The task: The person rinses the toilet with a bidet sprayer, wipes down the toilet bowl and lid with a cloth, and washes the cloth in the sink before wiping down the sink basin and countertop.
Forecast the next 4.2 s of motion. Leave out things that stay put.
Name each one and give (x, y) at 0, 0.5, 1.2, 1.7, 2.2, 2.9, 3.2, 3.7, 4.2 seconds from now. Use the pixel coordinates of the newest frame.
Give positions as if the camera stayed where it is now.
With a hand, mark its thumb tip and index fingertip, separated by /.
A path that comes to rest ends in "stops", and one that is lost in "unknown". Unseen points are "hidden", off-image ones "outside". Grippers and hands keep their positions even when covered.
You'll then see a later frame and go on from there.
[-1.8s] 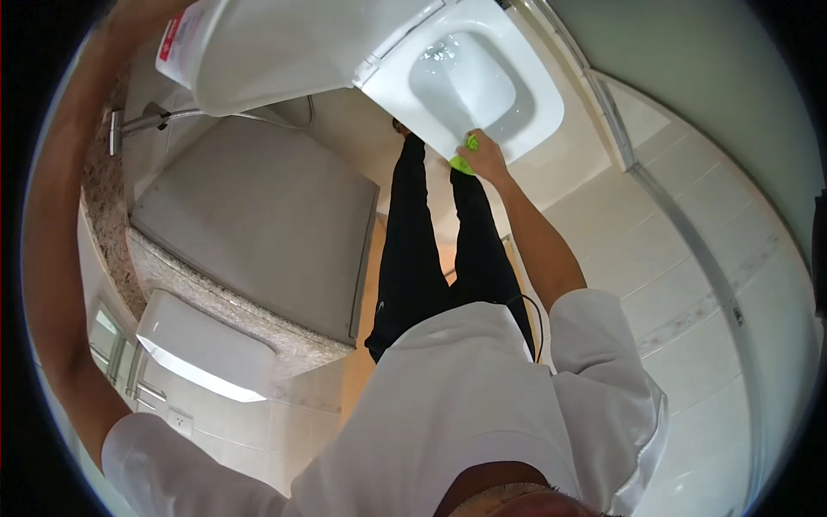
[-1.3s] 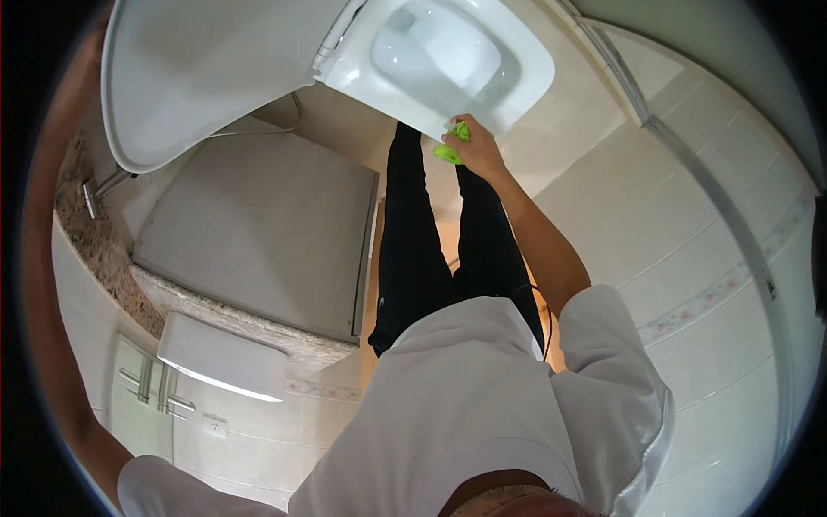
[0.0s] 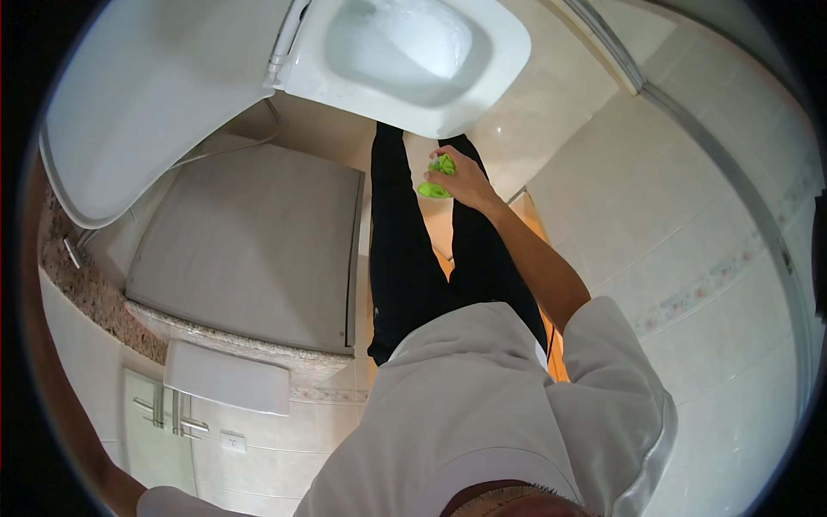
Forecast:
green cleaning cloth: (438, 178) (465, 184) (575, 230) (641, 170) outside outside (366, 59) (409, 114) (518, 128)
right hand: (427, 172)/(435, 157) (456, 176)/(466, 161) (581, 219)/(577, 195) (639, 135)/(633, 124) outside outside (470, 40)/(445, 44) (531, 110)/(523, 107) (537, 120)/(531, 105)

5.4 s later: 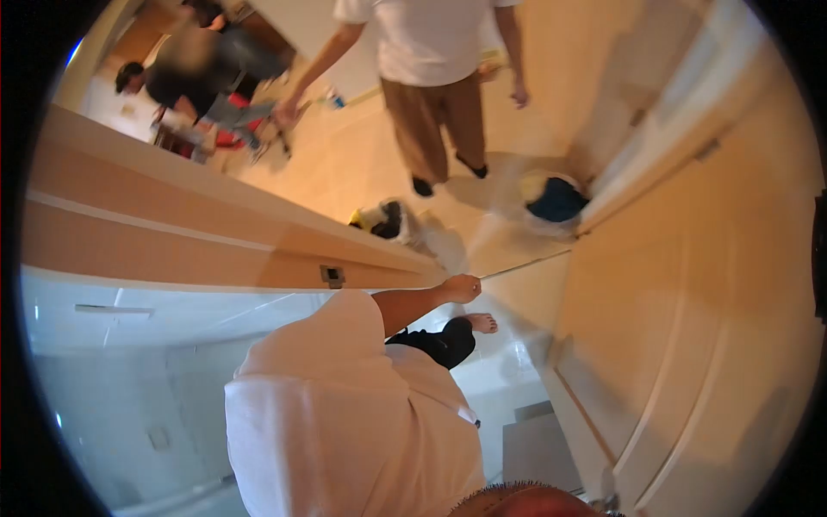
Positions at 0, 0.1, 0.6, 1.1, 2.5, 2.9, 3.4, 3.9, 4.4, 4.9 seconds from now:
green cleaning cloth: hidden hidden (503, 409) (479, 430) (382, 494) (414, 500) (398, 448) (371, 456) (434, 466) (413, 416)
left hand: (478, 289)/(475, 289) (466, 288)/(465, 288) (454, 295)/(452, 295) (498, 342)/(504, 339) (430, 455)/(432, 453) (436, 447)/(438, 445) (437, 442)/(440, 440) (424, 439)/(426, 434) (432, 470)/(438, 466) (429, 423)/(425, 416)
right hand: (504, 412)/(500, 410) (514, 403)/(509, 400) (523, 393)/(519, 389) (493, 442)/(493, 433) (381, 494)/(378, 495) (426, 495)/(418, 503) (395, 442)/(403, 452) (374, 448)/(372, 457) (406, 459)/(405, 466) (385, 426)/(387, 423)

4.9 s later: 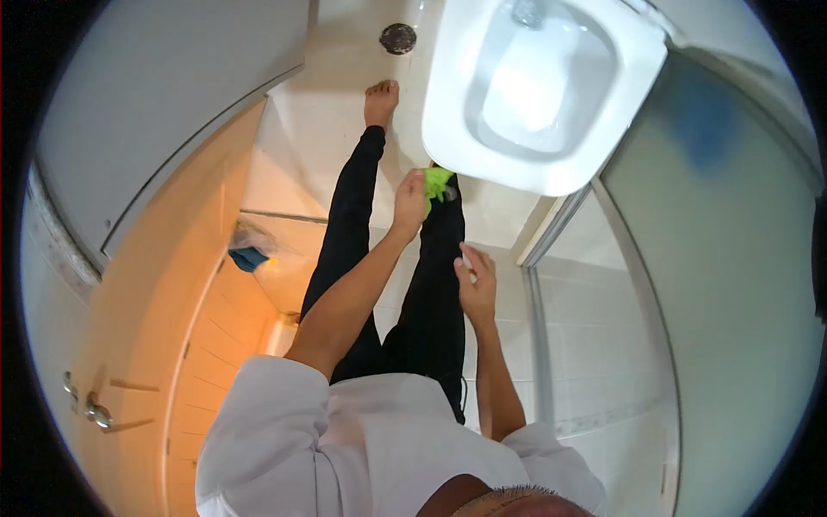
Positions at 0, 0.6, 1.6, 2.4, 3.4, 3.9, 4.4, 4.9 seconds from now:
green cleaning cloth: (437, 185) (436, 14) outside outside outside hidden hidden outside
white toilet lid: (737, 32) (737, 32) (737, 32) outside outside outside hidden outside
left hand: (415, 159)/(424, 160) (433, 20)/(444, 14) (421, 3)/outside unknown
right hand: (459, 258)/(464, 241) (475, 258)/(478, 250) (476, 237)/(479, 233) (675, 0)/(690, 15) unknown

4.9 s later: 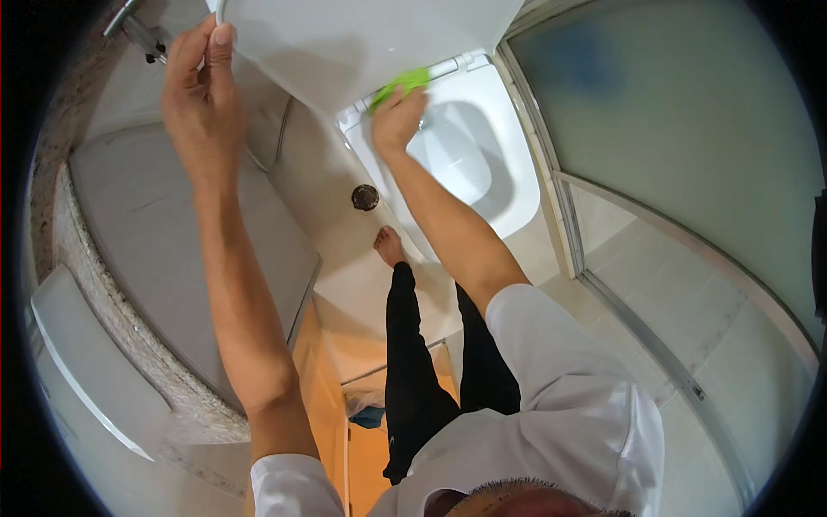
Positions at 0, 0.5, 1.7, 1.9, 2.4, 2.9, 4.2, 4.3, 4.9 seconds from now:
green cleaning cloth: (402, 87) (372, 102) (397, 95) (498, 69) (483, 64) (458, 61) (419, 39) (414, 43) (385, 73)
white toilet lid: (362, 36) (364, 78) (339, 93) (331, 87) (303, 46) (307, 41) (456, 189) (463, 186) (463, 175)
left hand: (230, 23)/(230, 15) (227, 22)/(231, 26) (228, 24)/(228, 19) (229, 23)/(235, 16) (217, 31)/(213, 27) (214, 34)/(207, 31) (437, 289)/(420, 274) stops
right hand: (406, 78)/(417, 80) (380, 93)/(397, 78) (413, 106)/(394, 95) (494, 85)/(484, 69) (476, 64)/(487, 49) (440, 70)/(448, 59) (408, 46)/(423, 41) (372, 71)/(384, 62) (402, 77)/(375, 77)

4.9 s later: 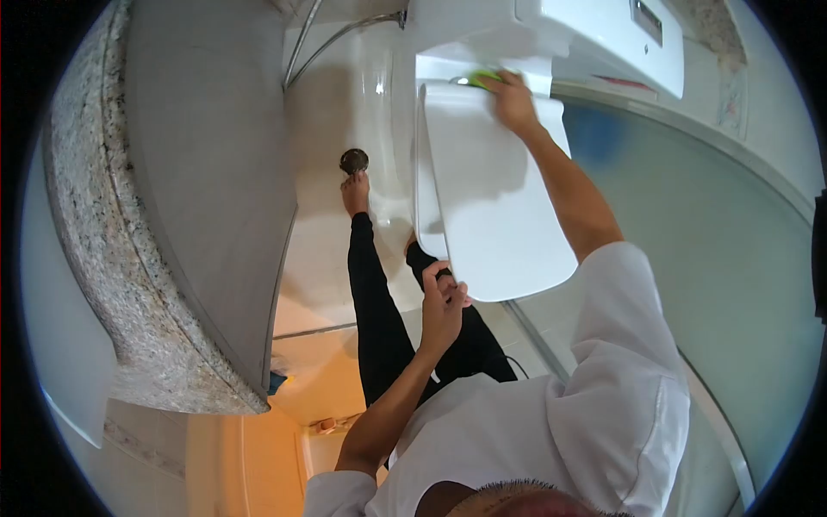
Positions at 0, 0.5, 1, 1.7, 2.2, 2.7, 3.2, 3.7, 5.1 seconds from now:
green cleaning cloth: (485, 79) (449, 73) (511, 81) (540, 260) (525, 255) (406, 126) (495, 306) (469, 234) (496, 377)
white toilet lid: (500, 194) (497, 198) (500, 201) (591, 171) (532, 112) (555, 98) (578, 84) stops
left hand: (465, 280)/(447, 263) (468, 284)/(451, 263) (472, 282)/(453, 263) (568, 185)/(550, 170) (601, 27)/(569, 20) (405, 146)/(403, 147) (399, 247)/(401, 251) (420, 288)/(414, 289) (233, 434)/(218, 425)
right hand: (495, 91)/(474, 77) (472, 94)/(459, 80) (548, 94)/(534, 80) (562, 264)/(556, 252) (548, 261)/(542, 249) (445, 154)/(440, 141) (495, 288)/(492, 284) (498, 251)/(495, 243) (526, 438)/(520, 423)

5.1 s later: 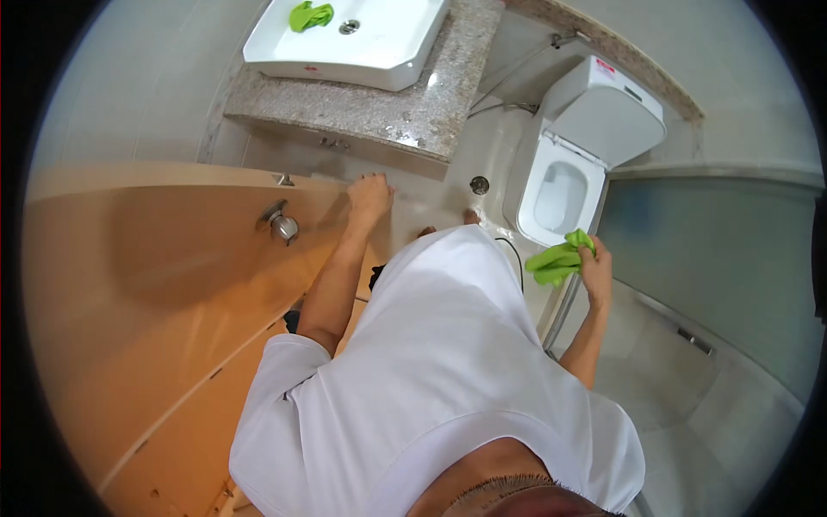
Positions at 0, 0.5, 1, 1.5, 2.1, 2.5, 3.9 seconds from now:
green cleaning cloth: (560, 261) (549, 119) (538, 48) outside (372, 32) (381, 48) (381, 48)
wooden door: (162, 297) (192, 334) (244, 389) (260, 385) (235, 403) (235, 403) hidden
left hand: (390, 184)/(379, 180) (350, 185)/(343, 184) (368, 226)/(362, 224) (385, 266)/(381, 261) (352, 232)/(347, 234) (325, 170)/(322, 174) outside
right hand: (582, 243)/(578, 238) (574, 77)/(562, 83) (568, 14)/(546, 2) outside outside (389, 5)/outside outside/(356, 2)

